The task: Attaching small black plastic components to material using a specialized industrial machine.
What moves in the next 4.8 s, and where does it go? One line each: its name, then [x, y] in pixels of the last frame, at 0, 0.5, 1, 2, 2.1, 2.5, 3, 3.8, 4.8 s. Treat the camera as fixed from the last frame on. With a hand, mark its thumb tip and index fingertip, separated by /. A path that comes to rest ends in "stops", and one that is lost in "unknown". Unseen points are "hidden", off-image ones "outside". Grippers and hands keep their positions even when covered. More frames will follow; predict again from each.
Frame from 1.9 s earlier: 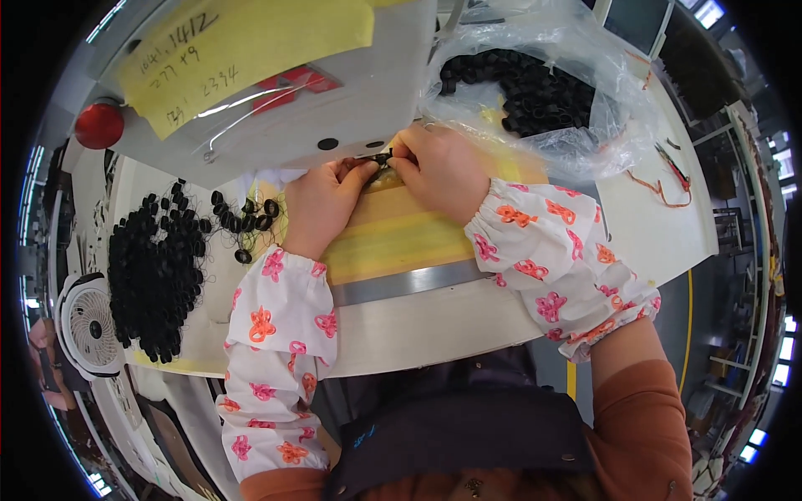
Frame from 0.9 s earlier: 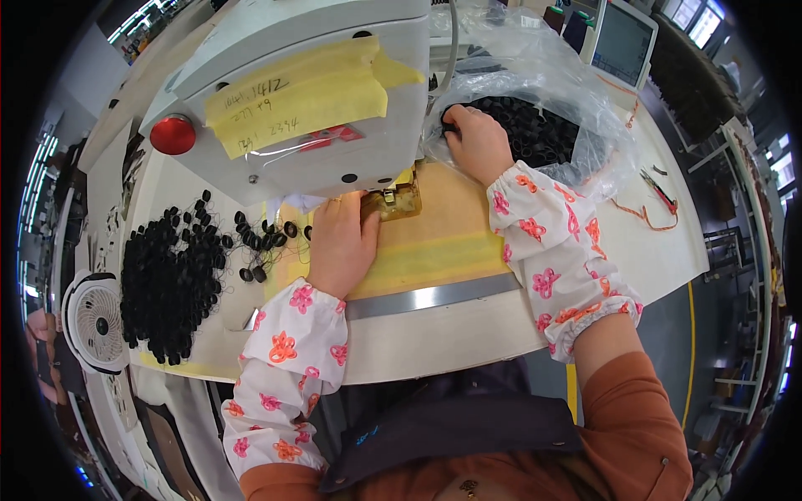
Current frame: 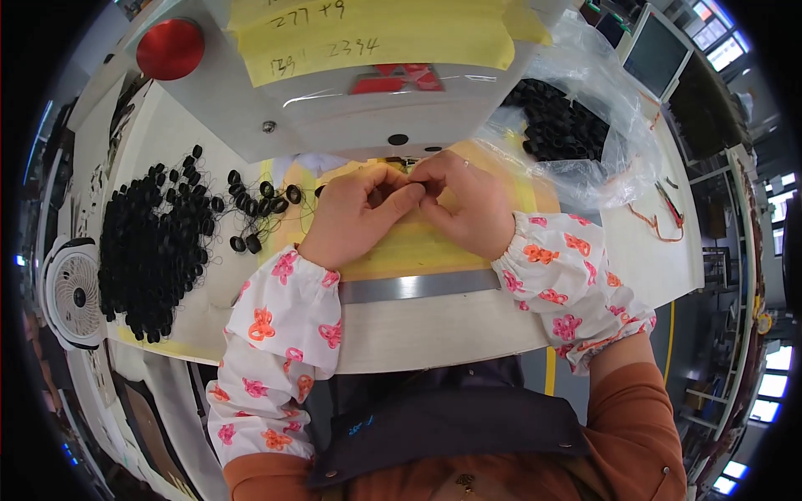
small black loop: [417, 185] [411, 184] [408, 174] [406, 167] [406, 165] [411, 166] [406, 166] hidden [360, 194]
left hand: [411, 189]/[400, 188] [407, 196]/[400, 185] [404, 181]/[394, 174] [400, 170]/[387, 172] [398, 167]/[387, 167] [401, 170]/[387, 172] [399, 170]/[381, 179] [424, 215]/[424, 211] [428, 196]/[422, 184]
right hand: [427, 196]/[419, 176] [421, 195]/[420, 180] [423, 179]/[424, 170] [427, 168]/[431, 166] [426, 165]/[430, 164] [431, 167]/[441, 163] [422, 167]/[430, 162] [431, 178]/[438, 171] [444, 182]/[445, 178]

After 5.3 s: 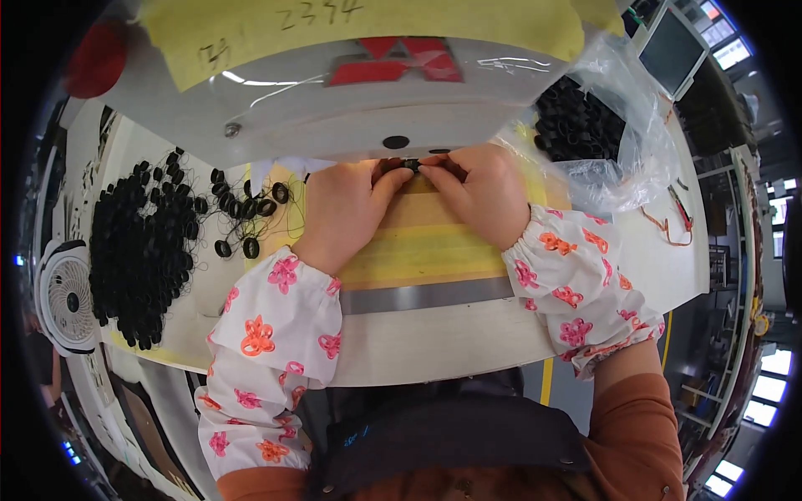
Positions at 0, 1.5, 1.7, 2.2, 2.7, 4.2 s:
small black loop: [411, 164] [413, 165] [406, 165] [410, 155] [317, 190] [317, 190]
left hand: [404, 175]/[393, 171] [396, 167]/[388, 161] [399, 169]/[379, 167] [402, 161]/[377, 166] [303, 184]/[289, 196] [402, 198]/[400, 177]
right hand: [431, 172]/[436, 165] [433, 163]/[440, 159] [430, 163]/[437, 161] [427, 156]/[432, 151] [417, 164]/[436, 168] [420, 179]/[420, 178]

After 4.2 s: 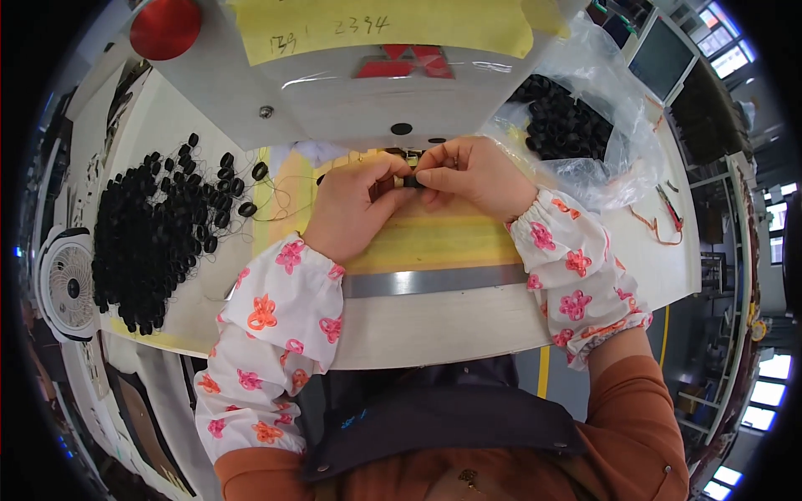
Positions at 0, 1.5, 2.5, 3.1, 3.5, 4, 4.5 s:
small black loop: [411, 180] [408, 174] hidden hidden hidden [410, 166] [409, 161]
left hand: [404, 193]/[402, 174] [396, 187]/[397, 176] [421, 191]/[410, 184] [422, 181]/[410, 176] [421, 183]/[412, 179] [400, 174]/[392, 160] [400, 167]/[388, 164]
right hand: [421, 175]/[421, 174] [417, 187]/[413, 169] [432, 192]/[425, 179] [430, 185]/[428, 174] [433, 184]/[434, 177] [423, 174]/[427, 162] [426, 164]/[432, 160]

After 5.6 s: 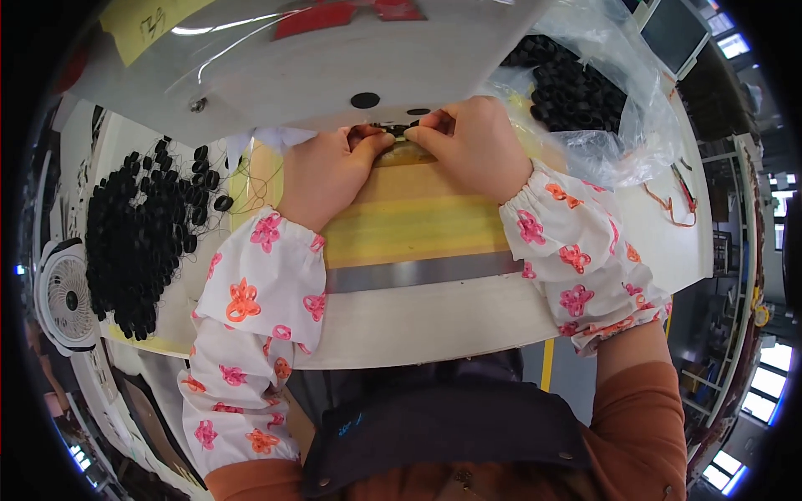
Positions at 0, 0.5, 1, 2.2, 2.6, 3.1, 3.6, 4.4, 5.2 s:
small black loop: hidden hidden hidden [389, 151] [397, 134] [398, 134] [398, 135] [401, 128] hidden
left hand: [380, 136]/[369, 139] [380, 131]/[358, 139] [393, 196]/[406, 185] [383, 164]/[380, 145] [385, 145]/[374, 145] [385, 138]/[374, 138] [382, 139]/[374, 139] [389, 132]/[367, 145] [307, 143]/[301, 135]
right hand: [417, 134]/[433, 131] [411, 130]/[426, 125] [401, 164]/[415, 155] [398, 163]/[405, 156] [417, 135]/[419, 129] [421, 133]/[427, 132] [421, 133]/[431, 130] [418, 130]/[424, 126] [518, 56]/[531, 55]

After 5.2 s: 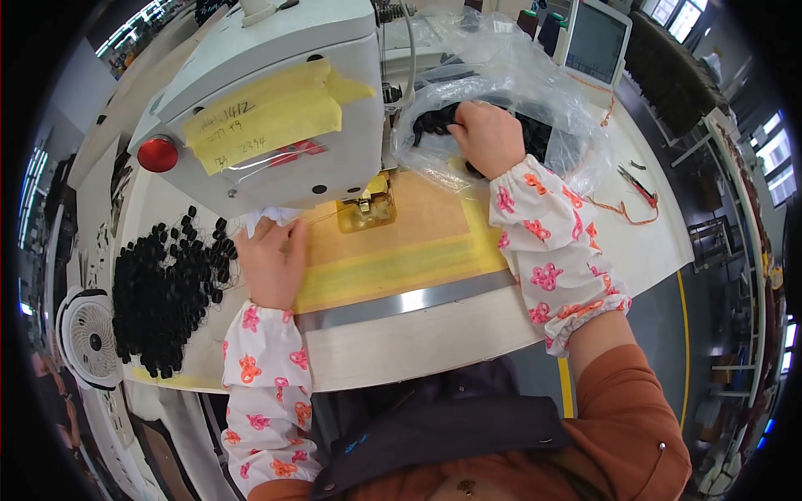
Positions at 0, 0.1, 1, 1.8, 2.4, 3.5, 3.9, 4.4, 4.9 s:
small black loop: hidden hidden [379, 217] [379, 226] [348, 240] [368, 205] stops
left hand: [302, 224]/[297, 219] [339, 227]/[333, 215] [345, 220]/[338, 215] [349, 218]/[343, 214] [372, 239]/[363, 233] [363, 216]/[354, 213] [361, 214]/[352, 213] [363, 213]/[352, 209] [360, 213]/[350, 217]
right hand: [454, 126]/[464, 122] [466, 134]/[473, 127] [384, 212]/[371, 211] [382, 237]/[375, 227] [383, 245]/[355, 225] [382, 208]/[386, 203] [379, 209]/[382, 201] [384, 206]/[391, 202] [378, 206]/[385, 198]

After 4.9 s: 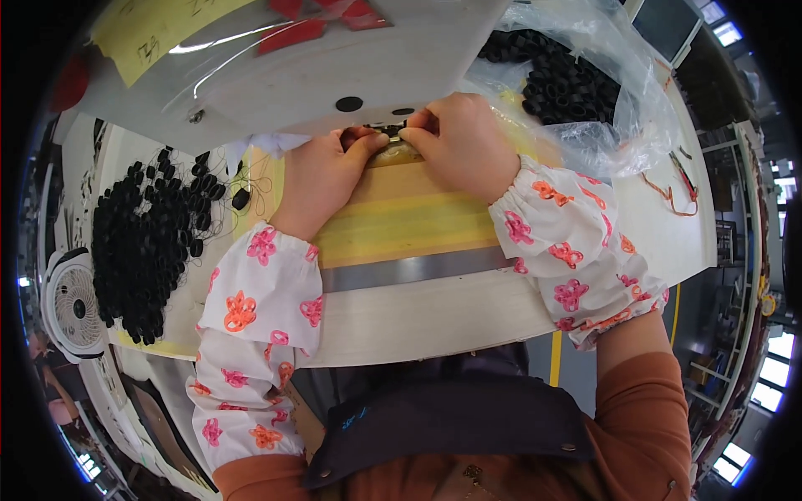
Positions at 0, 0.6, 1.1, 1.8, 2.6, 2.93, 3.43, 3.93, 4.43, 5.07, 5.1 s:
small black loop: hidden hidden hidden hidden hidden hidden [413, 147] [392, 139] [391, 134] stops
left hand: [381, 137]/[366, 140] [373, 128]/[355, 131] [412, 181]/[406, 174] [403, 165]/[395, 165] [391, 146]/[382, 146] [403, 168]/[406, 147] [403, 163]/[397, 149] [387, 148]/[375, 142] [380, 140]/[371, 143] stops
right hand: [406, 129]/[415, 122] [400, 122]/[413, 116] [419, 133]/[428, 129] [425, 127]/[424, 120] [429, 138]/[414, 112] [423, 146]/[409, 121] [426, 146]/[429, 133] [410, 143]/[416, 135] [414, 133]/[421, 132] stops

